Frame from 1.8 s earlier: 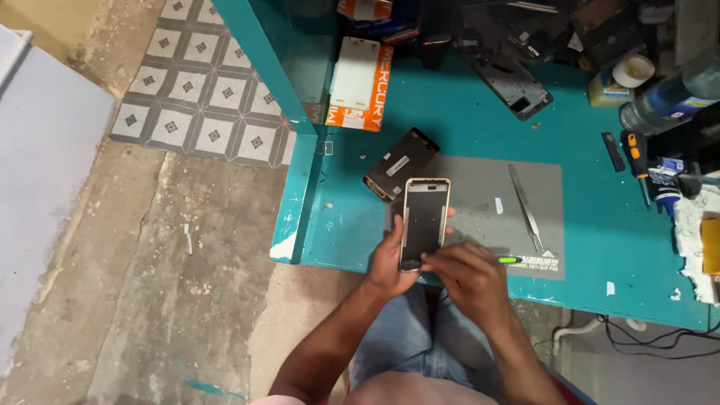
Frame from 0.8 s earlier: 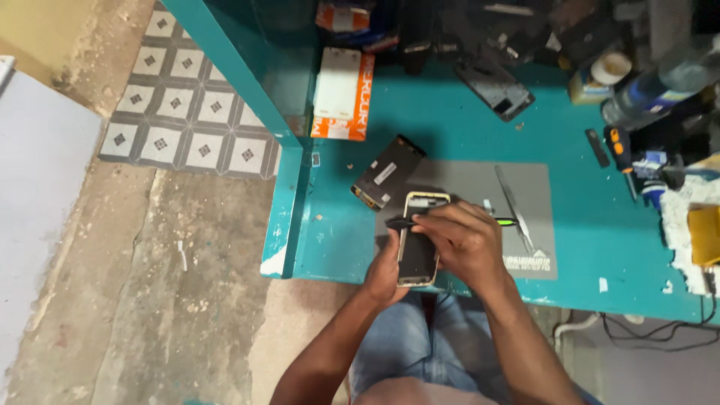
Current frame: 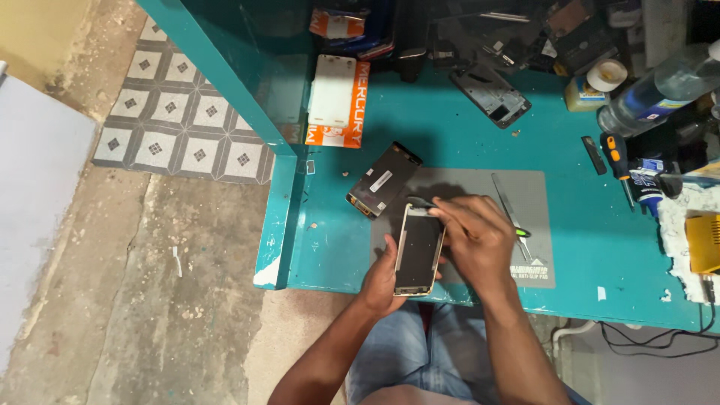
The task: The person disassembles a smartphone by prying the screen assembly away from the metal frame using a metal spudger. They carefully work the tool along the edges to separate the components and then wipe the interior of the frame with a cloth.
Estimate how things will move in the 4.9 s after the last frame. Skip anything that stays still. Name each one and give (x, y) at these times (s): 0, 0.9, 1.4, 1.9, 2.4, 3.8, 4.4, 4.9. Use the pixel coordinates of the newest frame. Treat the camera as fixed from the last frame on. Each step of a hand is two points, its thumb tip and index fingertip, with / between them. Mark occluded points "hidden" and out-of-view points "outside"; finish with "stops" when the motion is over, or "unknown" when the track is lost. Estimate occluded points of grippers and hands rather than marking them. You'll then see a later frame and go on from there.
gold-edged smartphone frame: (419, 251) (410, 245) (400, 240) (399, 237) (401, 237) (407, 223) (412, 231) (421, 229)
green and black toothbrush: (469, 218) (447, 261) (441, 289) (452, 287) (478, 270) (540, 207) stops
metal tweezers: (511, 216) (511, 216) (511, 216) (511, 216) (511, 216) (544, 215) (460, 199) (451, 201)
left hand: (385, 237)/(432, 237) (360, 235)/(419, 231) (372, 233)/(409, 214) (370, 230)/(407, 211) (374, 231)/(408, 212) (428, 261)/(390, 201) (430, 263)/(401, 213) (434, 266)/(415, 208)
right hand: (439, 212)/(439, 200) (420, 271)/(410, 261) (412, 298)/(410, 287) (425, 290)/(423, 279) (449, 264)/(450, 254) (522, 221)/(533, 222) (440, 213)/(461, 194) (433, 216)/(460, 198)

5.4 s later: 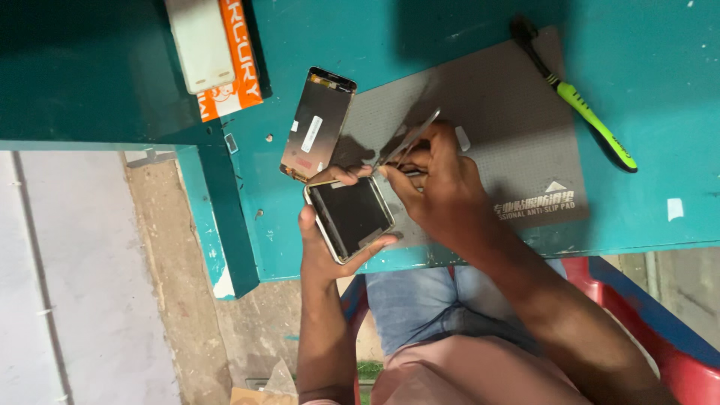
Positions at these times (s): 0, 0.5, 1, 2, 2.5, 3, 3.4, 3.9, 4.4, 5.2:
gold-edged smartphone frame: (350, 216) (355, 218) (356, 215) (354, 217) (352, 218) (352, 218) (350, 220) (348, 220) (351, 226) (340, 227)
metal tweezers: (405, 142) (401, 137) (407, 124) (409, 128) (409, 125) (410, 121) (412, 120) (407, 122) (411, 140) (419, 169)
left hand: (399, 242)/(309, 207) (402, 245)/(318, 207) (401, 244)/(312, 202) (400, 244)/(304, 204) (401, 243)/(300, 203) (402, 246)/(300, 205) (401, 245)/(296, 207) (399, 244)/(296, 207) (400, 245)/(315, 214) (387, 256)/(301, 216)
right hand: (386, 174)/(413, 139) (383, 176)/(386, 145) (389, 170)/(392, 154) (390, 171)/(390, 154) (388, 171)/(390, 154) (390, 171)/(392, 155) (389, 167)/(393, 155) (388, 169)/(389, 159) (395, 191)/(394, 176) (397, 222)/(394, 211)

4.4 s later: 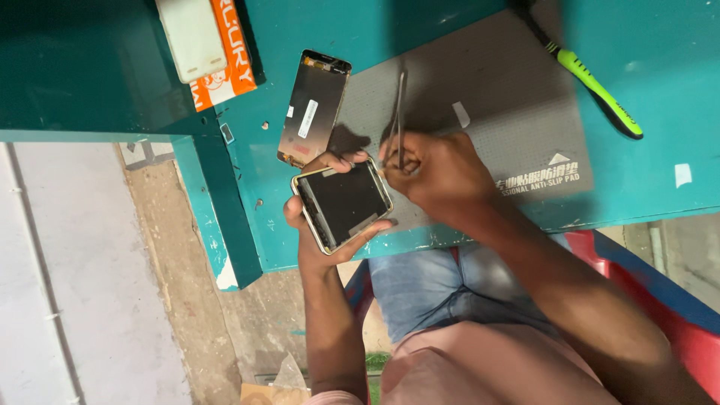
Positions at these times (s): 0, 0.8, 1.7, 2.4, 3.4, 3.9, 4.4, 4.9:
gold-edged smartphone frame: (343, 205) (332, 207) (323, 216) (317, 218) (341, 198) (349, 195) (337, 204) (345, 201)
metal tweezers: (399, 118) (411, 147) (414, 158) (423, 148) (435, 150) (446, 138) (429, 149) (441, 147)
left hand: (394, 224)/(305, 192) (382, 236)/(292, 195) (373, 244)/(287, 200) (370, 249)/(292, 200) (370, 239)/(331, 174) (377, 233)/(337, 171) (367, 247)/(326, 179) (371, 242)/(333, 176)
right hand: (387, 170)/(385, 156) (391, 203)/(388, 193) (388, 213)/(389, 201) (402, 204)/(400, 191) (421, 186)/(418, 171) (425, 187)/(422, 173) (406, 201)/(409, 185) (425, 199)/(425, 176)

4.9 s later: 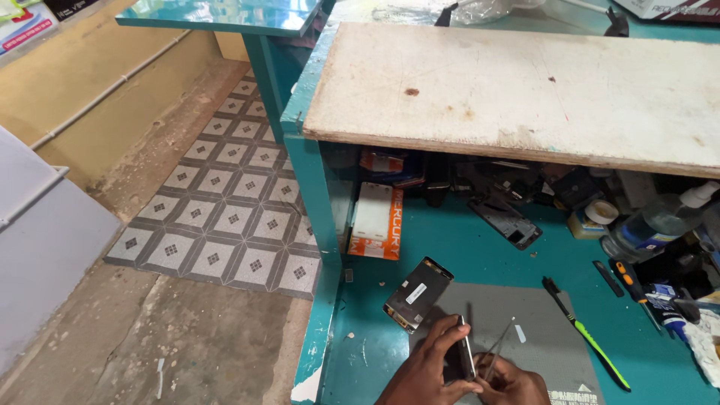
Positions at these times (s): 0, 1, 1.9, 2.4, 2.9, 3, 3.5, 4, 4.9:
metal tweezers: (498, 343) (520, 358) (502, 382) (491, 381) (496, 385) (490, 386) (478, 379) hidden hidden
right hand: (478, 382)/(478, 363) (479, 365)/(483, 352) (481, 375)/(478, 362) (478, 373)/(480, 356) (495, 373)/(483, 362) (491, 376)/(482, 364) (480, 375)/(477, 359) (475, 367)/(473, 350) (471, 368)/(466, 349)

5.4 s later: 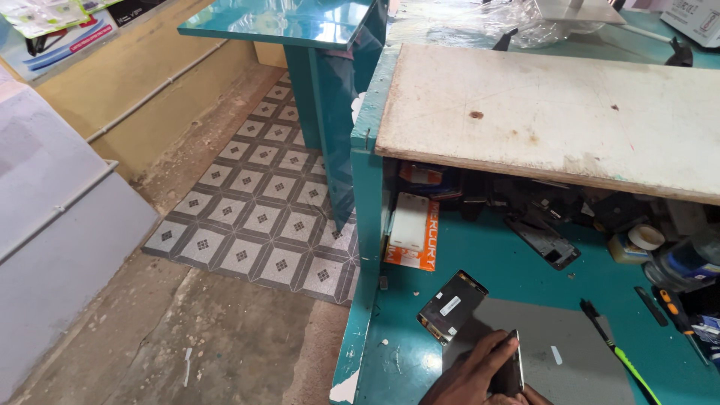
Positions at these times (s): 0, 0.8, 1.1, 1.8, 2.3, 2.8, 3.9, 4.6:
left hand: (516, 397)/(512, 341) outside/(509, 351) outside/(513, 352) stops
right hand: (492, 377)/(491, 358) outside/(514, 390) outside outside/(506, 394) (505, 399)/(514, 379) outside/(512, 390) outside/(508, 404) outside/(506, 404)

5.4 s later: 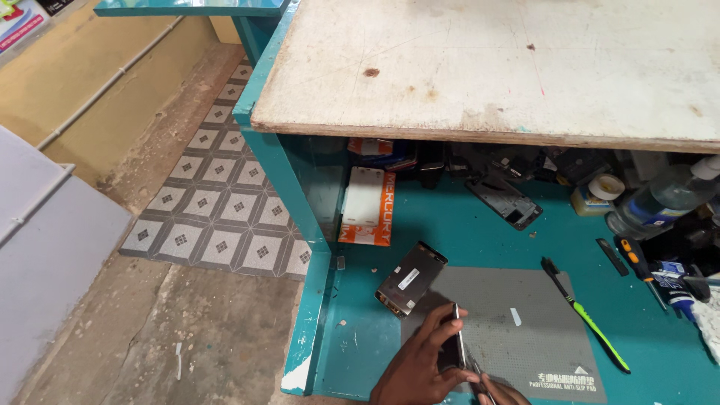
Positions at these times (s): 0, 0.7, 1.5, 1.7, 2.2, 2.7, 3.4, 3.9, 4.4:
gold-edged smartphone frame: (454, 337) (459, 336) (468, 337) (471, 337) (476, 335) (480, 338) (484, 321) stops
metal tweezers: (480, 380) (485, 385) (479, 386) (476, 381) (472, 379) (480, 387) (522, 399) (521, 399) (515, 387)
left hand: (476, 381)/(460, 316) (484, 378)/(467, 317) (491, 381)/(472, 318) (492, 380)/(475, 317) (494, 376)/(478, 313) (498, 379)/(477, 316) (501, 365)/(487, 303) (503, 366)/(490, 304) (504, 366)/(492, 306)
right hand: (477, 378)/(478, 364) (480, 383)/(484, 368) (471, 389)/(476, 369) (471, 388)/(476, 371) (470, 390)/(475, 374) (480, 394)/(481, 378) (511, 388)/(507, 369) (509, 387)/(507, 368) (503, 379)/(501, 357)

